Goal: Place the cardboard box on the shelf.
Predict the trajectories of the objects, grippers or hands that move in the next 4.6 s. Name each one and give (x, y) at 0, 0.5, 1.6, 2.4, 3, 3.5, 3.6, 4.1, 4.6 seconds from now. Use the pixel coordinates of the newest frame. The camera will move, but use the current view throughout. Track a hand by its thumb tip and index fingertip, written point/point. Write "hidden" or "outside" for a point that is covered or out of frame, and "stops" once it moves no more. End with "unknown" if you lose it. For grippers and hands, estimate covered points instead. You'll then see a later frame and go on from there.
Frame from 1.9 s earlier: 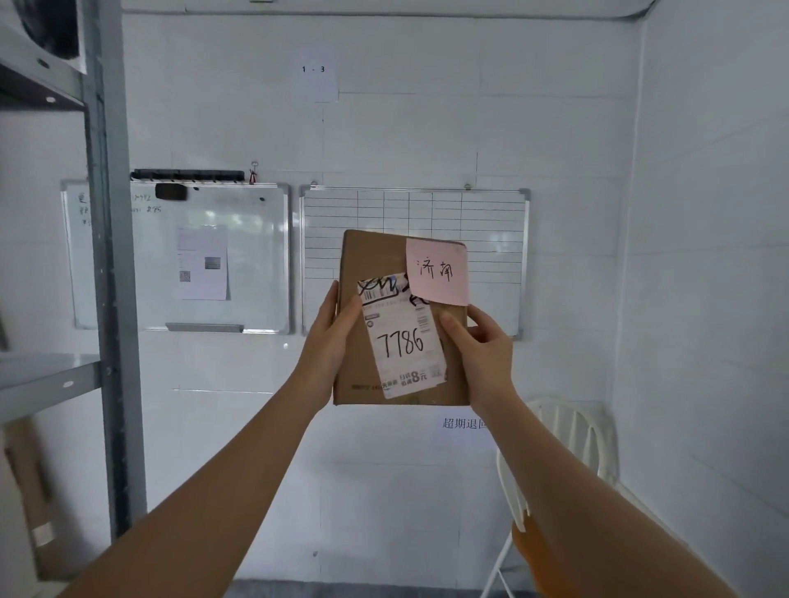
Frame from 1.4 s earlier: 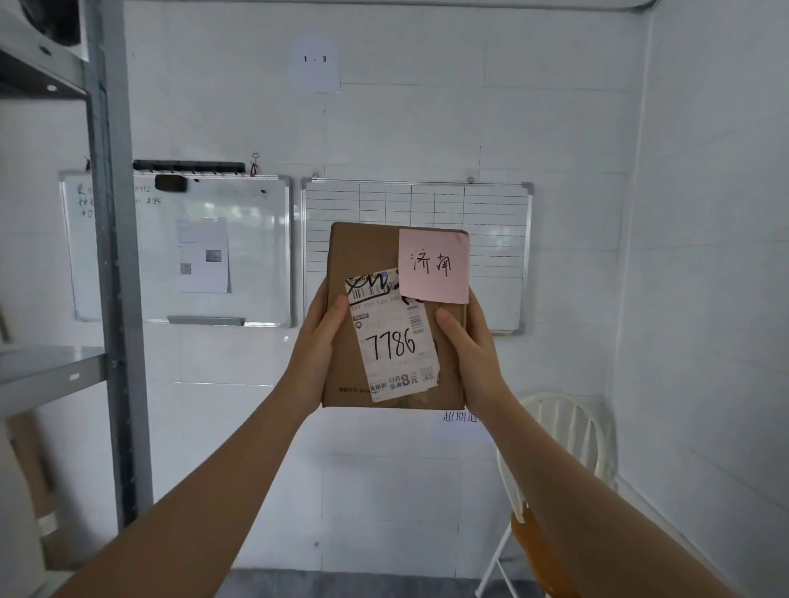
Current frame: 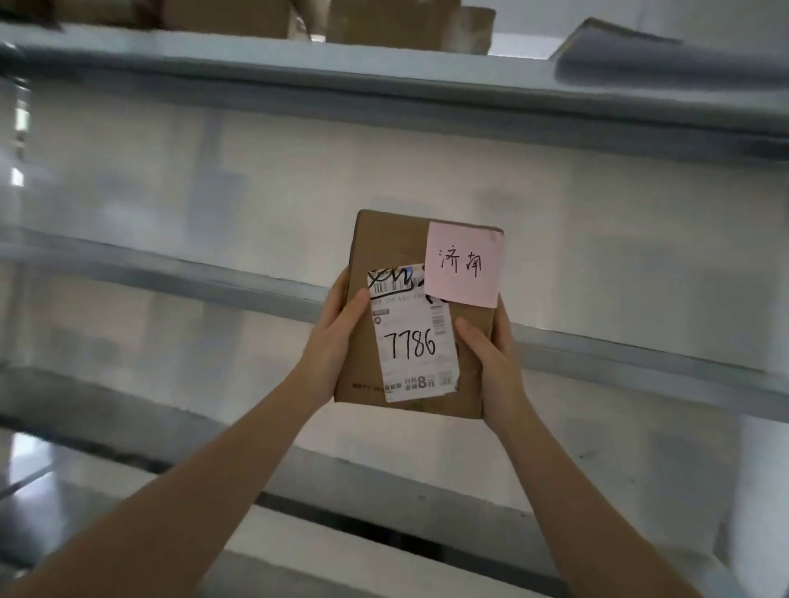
cardboard box with black logo and 7786 label: (419, 314) outside outside outside outside outside outside (12, 219) (12, 219)
left hand: (367, 287)/(363, 265) outside outside outside outside outside outside outside (61, 226)/(87, 202)
right hand: (453, 324)/(475, 282) outside/(33, 225) outside outside outside outside outside (10, 201)/(28, 177) (88, 236)/(121, 207)

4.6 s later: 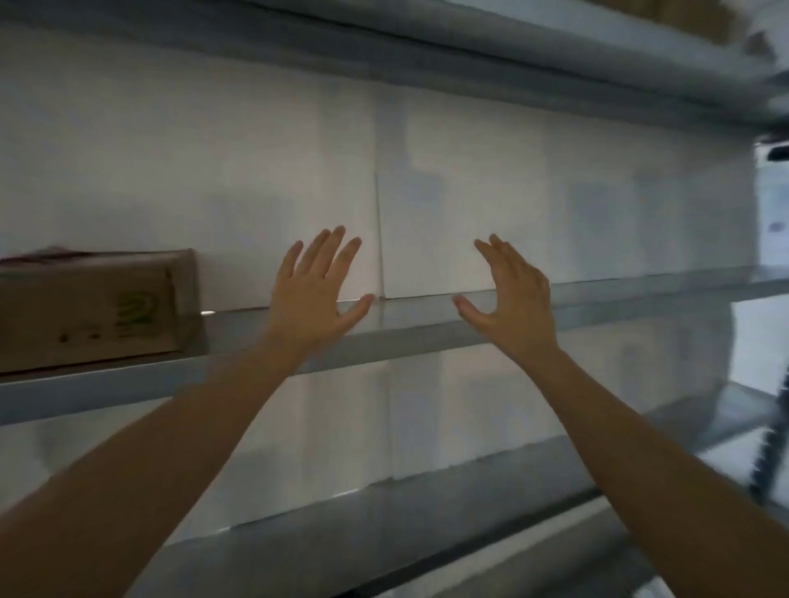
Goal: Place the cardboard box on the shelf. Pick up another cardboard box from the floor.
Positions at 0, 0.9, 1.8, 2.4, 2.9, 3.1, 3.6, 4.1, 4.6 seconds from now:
left hand: (368, 293)/(354, 245) outside outside outside outside outside outside outside outside
right hand: (455, 295)/(477, 242) outside outside outside outside outside outside outside outside

